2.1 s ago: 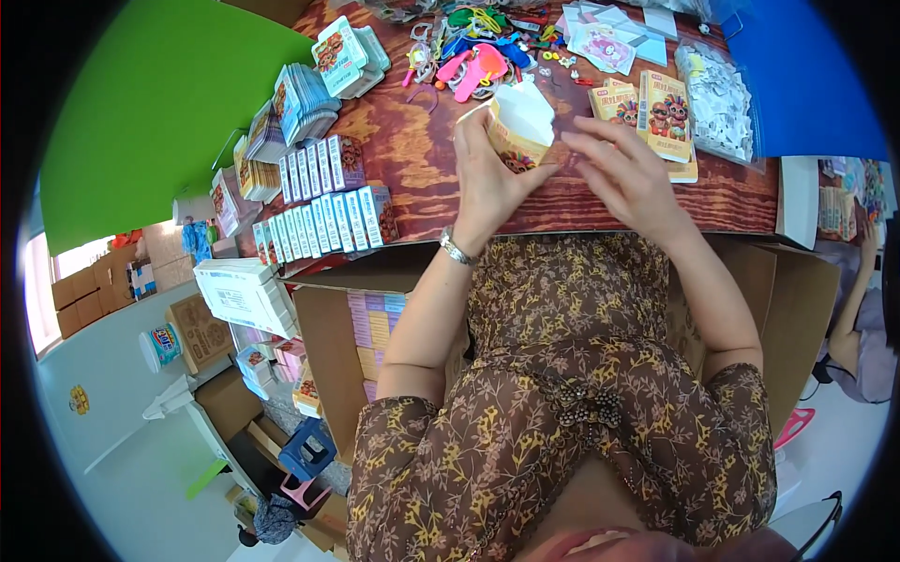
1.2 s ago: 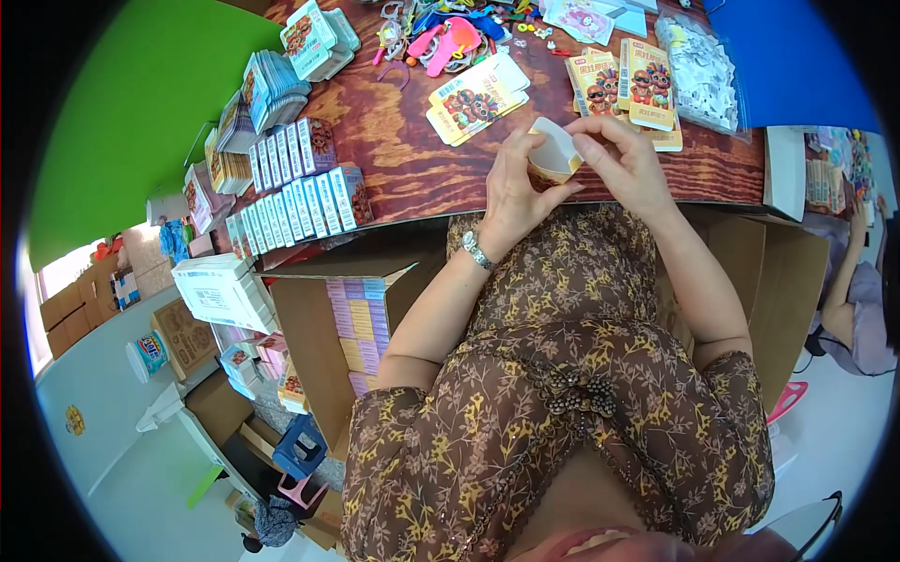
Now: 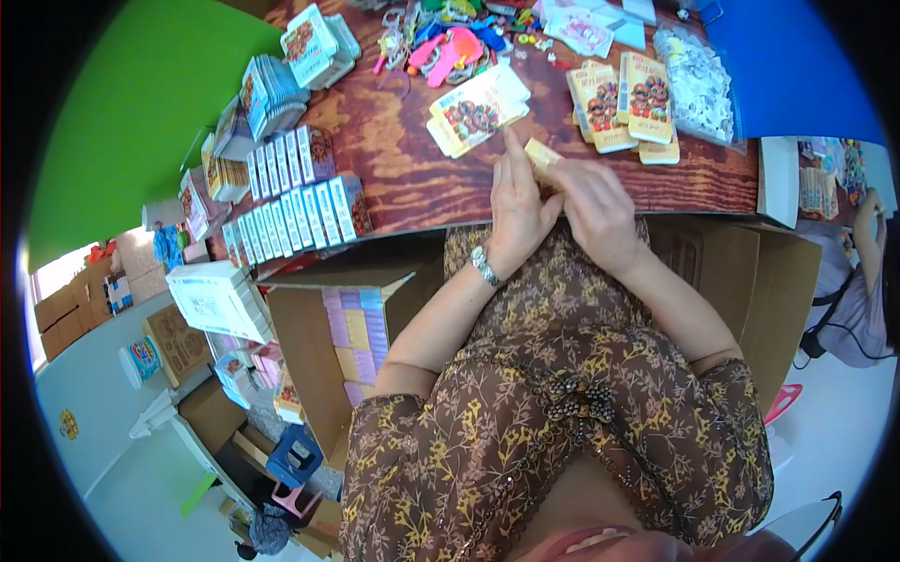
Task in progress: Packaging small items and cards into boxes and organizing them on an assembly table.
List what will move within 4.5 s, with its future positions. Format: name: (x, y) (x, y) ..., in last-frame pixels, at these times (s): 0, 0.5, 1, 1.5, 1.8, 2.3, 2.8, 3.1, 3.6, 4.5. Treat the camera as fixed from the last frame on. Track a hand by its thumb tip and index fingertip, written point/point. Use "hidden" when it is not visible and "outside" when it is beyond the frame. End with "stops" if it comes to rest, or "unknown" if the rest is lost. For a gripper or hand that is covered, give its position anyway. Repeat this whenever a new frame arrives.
yellow cartoon-printed box: (543, 159) (558, 174) (550, 176) (528, 180) (504, 187) (482, 140) (483, 129) (484, 140) (495, 119) (504, 149)
bunch of flat yellow box blanks: (478, 110) (478, 110) (480, 119) (350, 113) (199, 184) (212, 166) stops
pink illustrated card: (579, 28) (579, 28) (579, 28) (579, 28) (579, 28) (579, 28) (581, 32) (578, 35) (567, 43) hidden
left hand: (559, 194)/(501, 127) (523, 153)/(487, 102) (484, 136)/(443, 107) (337, 131)/(318, 123) (187, 198)/(181, 199) (374, 170)/(296, 112) (518, 158)/(461, 97) (513, 171)/(469, 115) (505, 151)/(458, 101) (506, 176)/(483, 117)
right hand: (566, 190)/(556, 167) (584, 158)/(578, 130) (572, 166)/(567, 138) (554, 161)/(542, 138) (530, 167)/(519, 147) (507, 114)/(493, 104) (579, 31)/(584, 23) (593, 52)/(604, 30) (610, 46)/(601, 36) (539, 154)/(516, 121)

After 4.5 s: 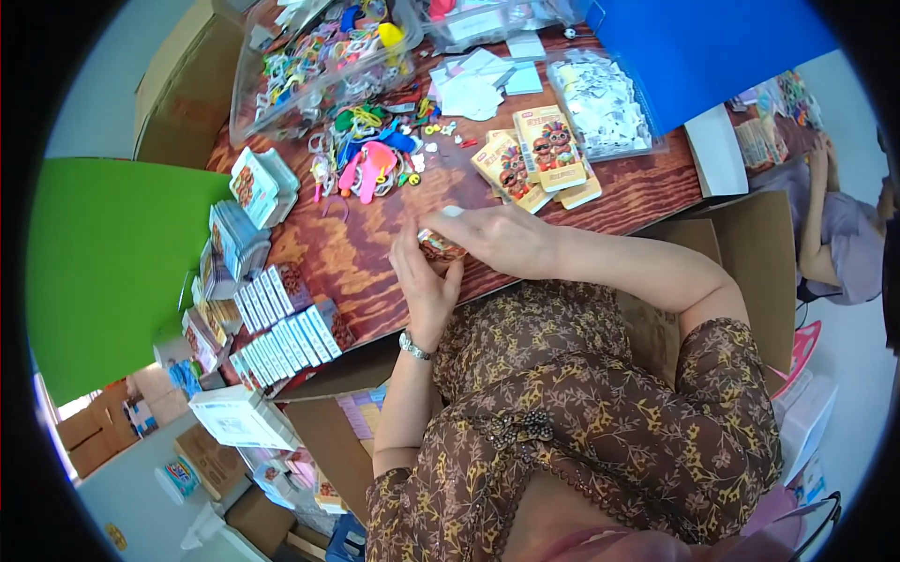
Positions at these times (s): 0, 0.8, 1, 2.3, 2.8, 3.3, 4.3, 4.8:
yellow cartoon-printed box: (440, 240) (452, 241) (454, 241) (456, 243) (458, 242) (467, 218) (405, 250) (410, 249)
left hand: (452, 262)/(412, 221) (459, 261)/(420, 222) (462, 260)/(422, 221) (465, 262)/(424, 222) (467, 261)/(426, 223) (471, 245)/(432, 207) (423, 263)/(368, 244) (428, 261)/(373, 241)
right hand: (465, 243)/(435, 222) (565, 78)/(578, 73) (577, 76)/(584, 71) (599, 106)/(600, 94) (589, 122)/(596, 115) (589, 95)/(584, 90) (412, 156)/(386, 153) (379, 160)/(373, 156)

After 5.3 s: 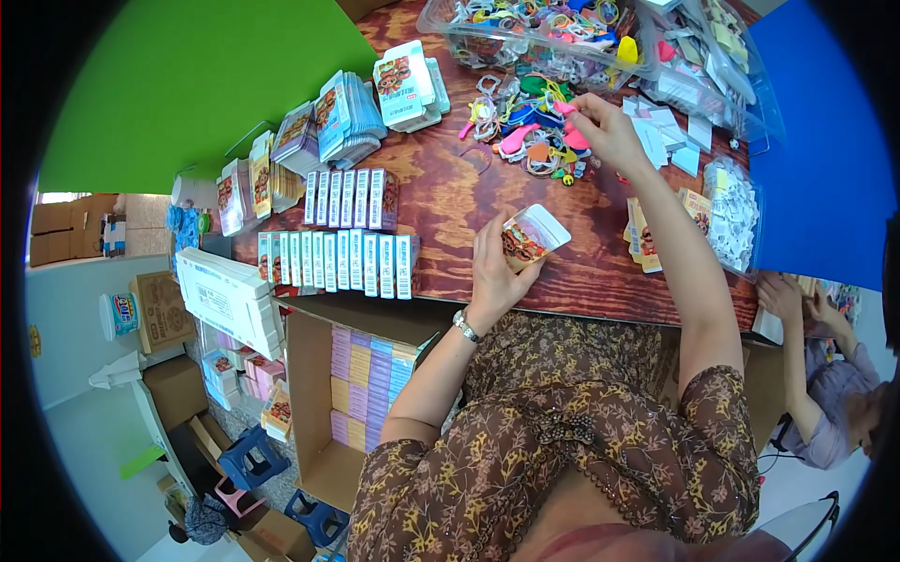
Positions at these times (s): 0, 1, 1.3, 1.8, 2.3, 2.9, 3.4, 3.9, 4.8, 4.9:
yellow cartoon-printed box: (532, 237) (527, 240) (527, 239) (527, 239) (526, 240) (530, 240) (532, 231) (542, 215) (553, 240) (547, 239)
pink plastic tag: (571, 126) (658, 54) stops
blue plastic tag: hidden (564, 133) (566, 122) (691, 35) (675, 39) stops
yellow keychain loop: hidden hidden hidden hidden hidden (558, 134) (587, 123) (561, 185) (547, 244) (542, 244)
right hand: (568, 118)/(565, 113) (570, 143)/(574, 127) (586, 117)/(579, 98) (695, 42)/(695, 33) (560, 157)/(559, 143) (560, 140)/(565, 134) (592, 129)/(600, 129) (568, 198)/(568, 189) (731, 168)/(731, 158) (733, 180)/(736, 177)

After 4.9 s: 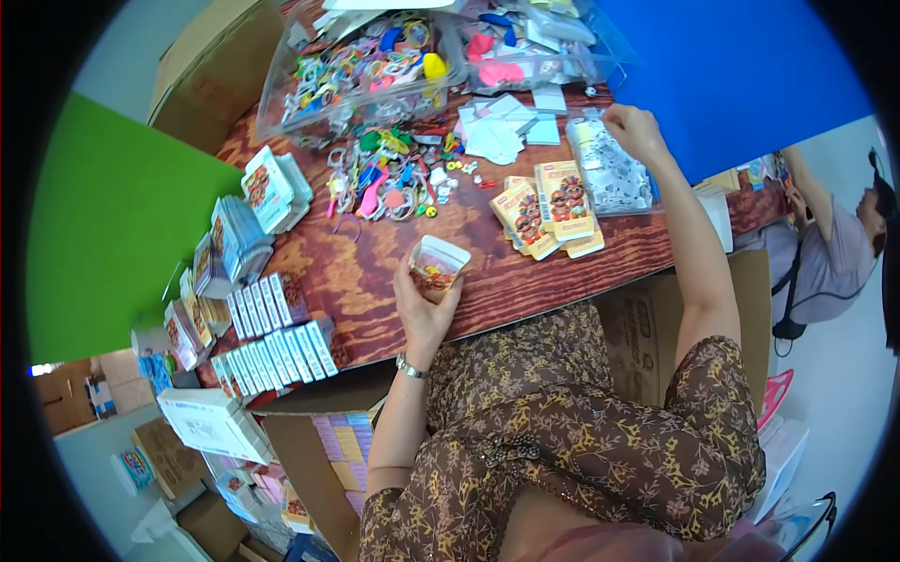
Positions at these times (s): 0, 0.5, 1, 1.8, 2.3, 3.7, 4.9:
yellow cartoon-printed box: (437, 267) (448, 267) (463, 297) (472, 304) (471, 311) (474, 297) (460, 262)
yellow keychain loop: (435, 274) (445, 283) (458, 295) (464, 302) (463, 308) (464, 297) hidden
left hand: (458, 281)/(414, 252) (467, 280)/(427, 248) (487, 298)/(434, 264) (491, 305)/(441, 270) (496, 312)/(441, 274) (481, 305)/(446, 266) (485, 275)/(422, 249)
right hand: (606, 123)/(608, 118) (577, 133)/(591, 134) (587, 126)/(597, 127) (602, 120)/(605, 116) (609, 116)/(611, 113) (603, 180)/(608, 173) (493, 266)/(489, 247)

